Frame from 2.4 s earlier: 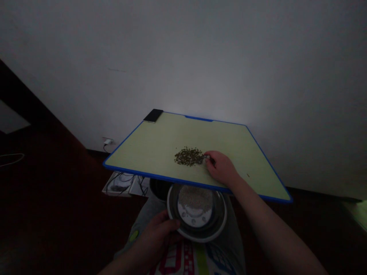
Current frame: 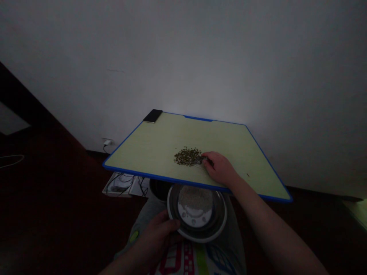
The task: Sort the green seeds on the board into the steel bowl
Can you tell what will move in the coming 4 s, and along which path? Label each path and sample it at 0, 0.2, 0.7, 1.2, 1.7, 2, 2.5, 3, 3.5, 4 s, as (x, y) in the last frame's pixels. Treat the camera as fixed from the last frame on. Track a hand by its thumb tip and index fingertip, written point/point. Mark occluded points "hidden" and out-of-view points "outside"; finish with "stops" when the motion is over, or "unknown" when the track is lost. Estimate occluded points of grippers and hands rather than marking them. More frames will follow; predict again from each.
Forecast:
small clear plastic scraper: (200, 160) (200, 160) (200, 160) (199, 160) (199, 160) (198, 160) (197, 160) (199, 161) (212, 160) (209, 169)
right hand: (205, 161)/(200, 157) (206, 162)/(201, 158) (205, 160)/(201, 157) (204, 161)/(200, 157) (204, 161)/(199, 157) (204, 162)/(199, 158) (203, 161)/(198, 157) (202, 164)/(196, 160) (218, 162)/(213, 157) (214, 169)/(211, 164)

